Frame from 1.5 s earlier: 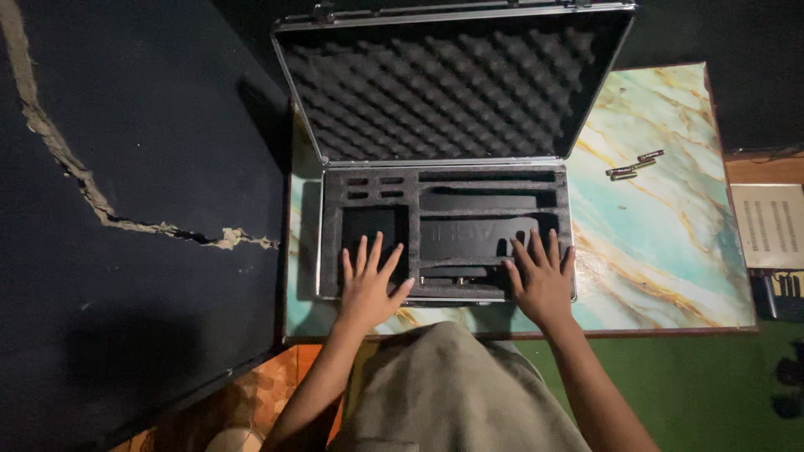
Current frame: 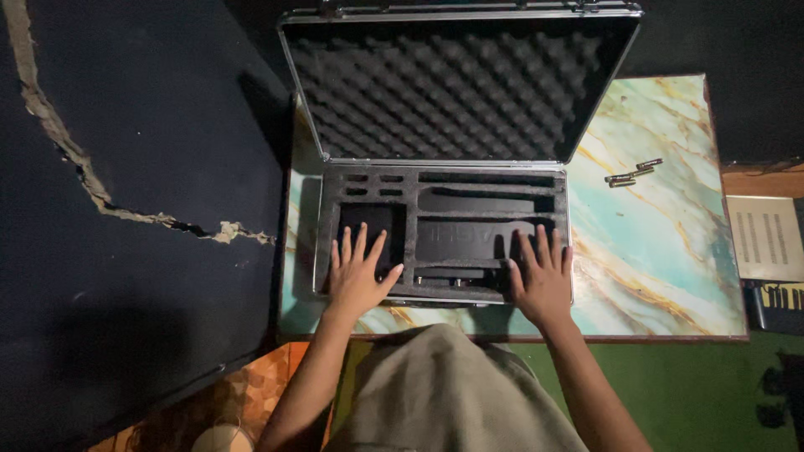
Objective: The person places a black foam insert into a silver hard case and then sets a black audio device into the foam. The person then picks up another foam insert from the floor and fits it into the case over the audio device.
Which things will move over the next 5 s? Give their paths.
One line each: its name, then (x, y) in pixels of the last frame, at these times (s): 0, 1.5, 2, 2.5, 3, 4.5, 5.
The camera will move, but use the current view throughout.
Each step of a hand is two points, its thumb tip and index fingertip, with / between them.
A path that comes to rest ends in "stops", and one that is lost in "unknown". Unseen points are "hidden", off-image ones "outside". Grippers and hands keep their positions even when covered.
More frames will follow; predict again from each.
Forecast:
left hand: (399, 267)/(382, 231) (403, 225)/(380, 182) (411, 222)/(383, 177) (413, 228)/(389, 178) (410, 284)/(392, 227) (488, 258)/(512, 202) outside/(662, 422)
right hand: (512, 265)/(523, 232) (493, 219)/(512, 182) (492, 212)/(507, 178) (518, 219)/(539, 181) (540, 279)/(549, 236) (619, 377)/(676, 364) outside

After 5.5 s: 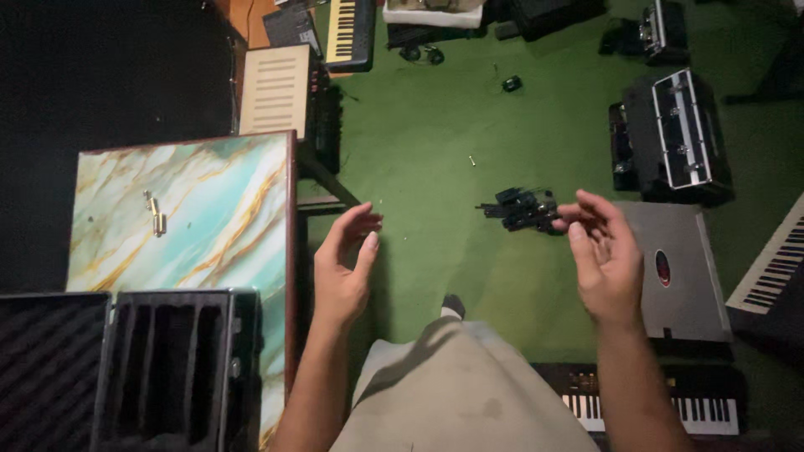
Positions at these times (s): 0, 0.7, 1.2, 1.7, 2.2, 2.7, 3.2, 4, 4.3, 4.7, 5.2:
left hand: (376, 239)/(367, 208) (421, 207)/(427, 220) (419, 191)/(424, 206) (418, 120)/(413, 100) (398, 43)/(396, 19) outside outside outside outside outside outside
right hand: (573, 229)/(579, 196) (622, 196)/(613, 230) (637, 178)/(622, 197) (604, 129)/(612, 113) (569, 76)/(576, 66) (565, 31)/(572, 23) outside outside outside outside outside

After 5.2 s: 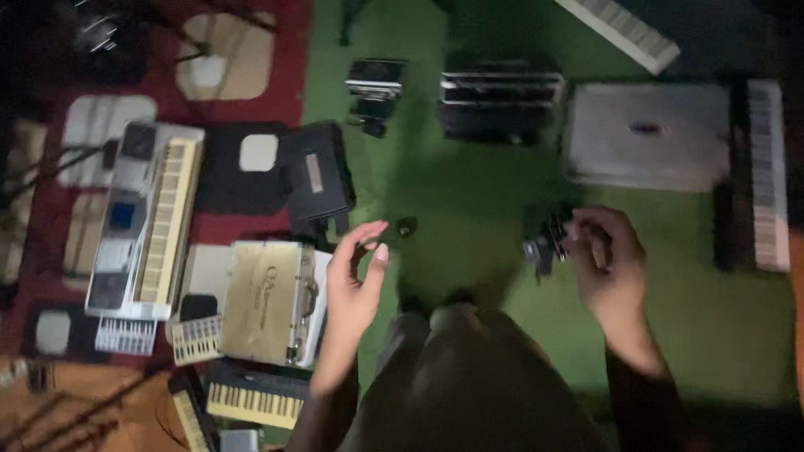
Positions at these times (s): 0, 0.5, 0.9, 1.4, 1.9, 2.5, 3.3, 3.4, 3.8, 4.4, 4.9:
left hand: (381, 242)/(375, 216) (467, 266)/(477, 247) (483, 265)/(500, 245) (503, 257)/(520, 238) (464, 270)/(480, 246) (468, 275)/(474, 248) (444, 195)/(458, 176) (449, 192)/(465, 174) (472, 186)/(488, 165) (500, 204)/(506, 188) (504, 211)/(506, 196)
right hand: (574, 231)/(580, 215) (668, 366)/(682, 358) (660, 420)/(674, 417) (680, 397)/(694, 390) (672, 370)/(680, 360) (685, 321)/(691, 308) (607, 279)/(616, 272) (605, 278)/(617, 270) (593, 275)/(607, 267) (567, 248)/(583, 232) (541, 225)/(552, 212)

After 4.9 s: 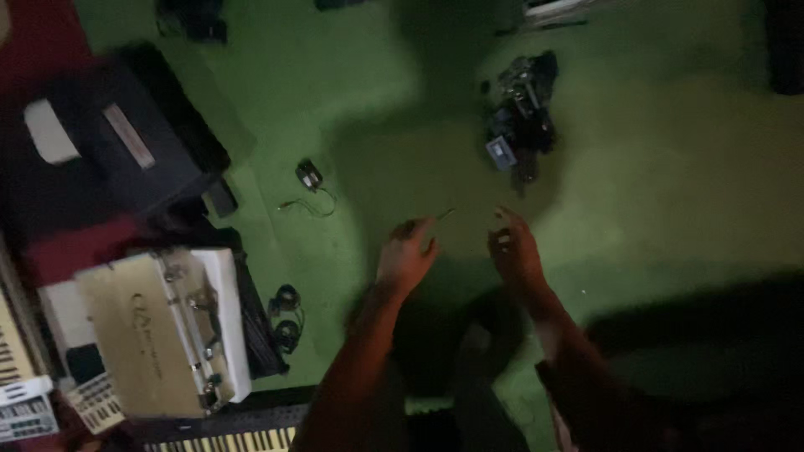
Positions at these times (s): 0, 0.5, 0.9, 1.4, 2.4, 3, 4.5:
left hand: (435, 247)/(427, 224) (439, 231)/(440, 216) (440, 218)/(443, 202) (446, 210)/(444, 209) (448, 200)/(450, 185) (426, 216)/(413, 183) outside/(463, 438)
right hand: (492, 238)/(497, 213) (468, 226)/(461, 201) (473, 196)/(471, 191) (468, 214)/(475, 204) (458, 230)/(466, 213) (477, 234)/(494, 206) outside

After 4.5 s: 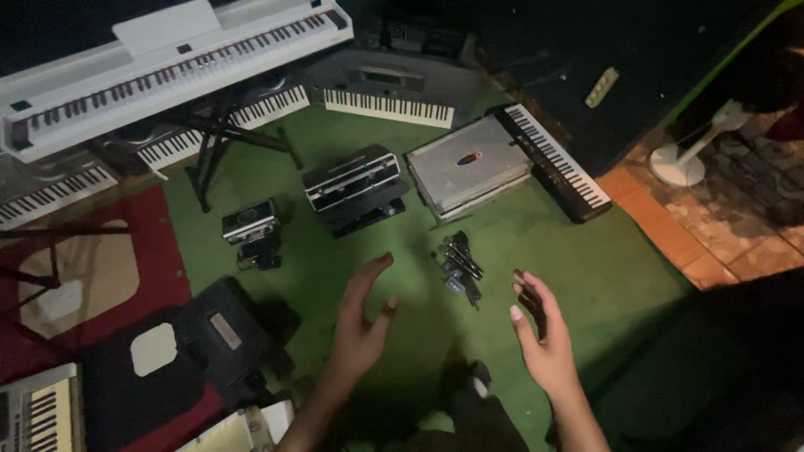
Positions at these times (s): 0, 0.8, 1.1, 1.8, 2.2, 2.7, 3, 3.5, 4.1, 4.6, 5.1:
left hand: (391, 301)/(385, 262) (417, 188)/(424, 155) (445, 165)/(459, 139) (527, 252)/(568, 255) (494, 425)/outside outside outside outside outside outside outside
right hand: (515, 313)/(526, 276) (527, 227)/(543, 200) (524, 228)/(548, 207) (518, 390)/(567, 412) outside outside outside outside outside outside outside

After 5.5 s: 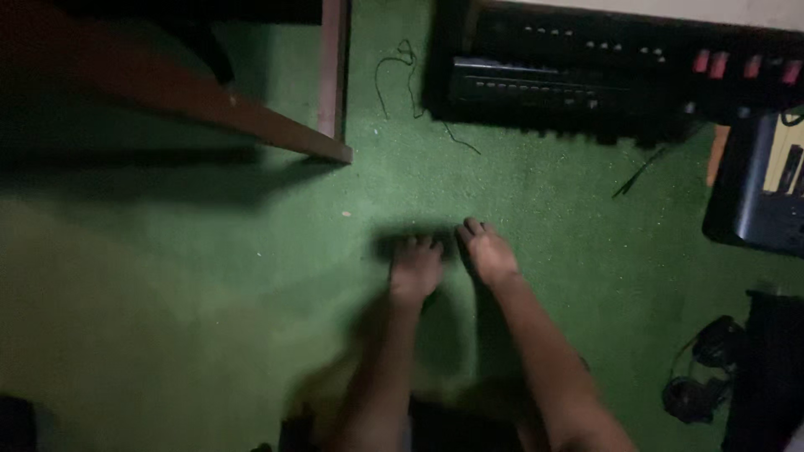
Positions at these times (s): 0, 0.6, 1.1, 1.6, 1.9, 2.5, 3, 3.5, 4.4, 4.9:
small black and gold battery: (454, 246) (485, 249) outside hidden hidden hidden hidden hidden hidden hidden
right hand: (478, 249)/(463, 225) (493, 259)/(492, 240) outside unknown

